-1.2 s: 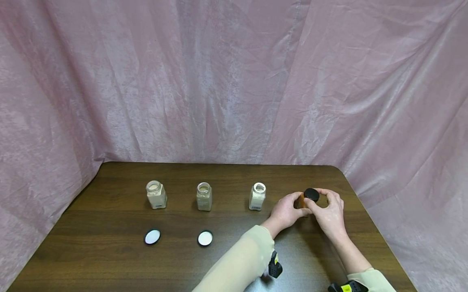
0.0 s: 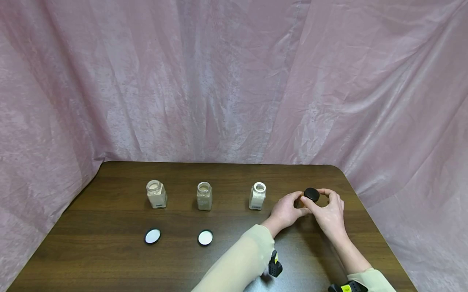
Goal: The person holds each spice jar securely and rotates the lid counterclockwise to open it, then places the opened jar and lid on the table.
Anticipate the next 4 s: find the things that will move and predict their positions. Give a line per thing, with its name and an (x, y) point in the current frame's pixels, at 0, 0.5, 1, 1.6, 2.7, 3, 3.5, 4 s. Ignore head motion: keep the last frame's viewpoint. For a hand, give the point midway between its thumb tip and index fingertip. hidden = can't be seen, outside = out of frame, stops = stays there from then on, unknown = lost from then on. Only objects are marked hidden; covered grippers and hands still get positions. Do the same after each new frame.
black round jar lid: (312, 194) (311, 194) (312, 193) (314, 191) (323, 192) (326, 192) (334, 200) (333, 206)
left hand: (306, 202) (306, 202) (306, 202) (307, 203) (306, 198) (304, 194) (302, 202) (288, 241)
right hand: (308, 194) (308, 194) (308, 193) (309, 191) (321, 190) (323, 191) (329, 198) (324, 201)

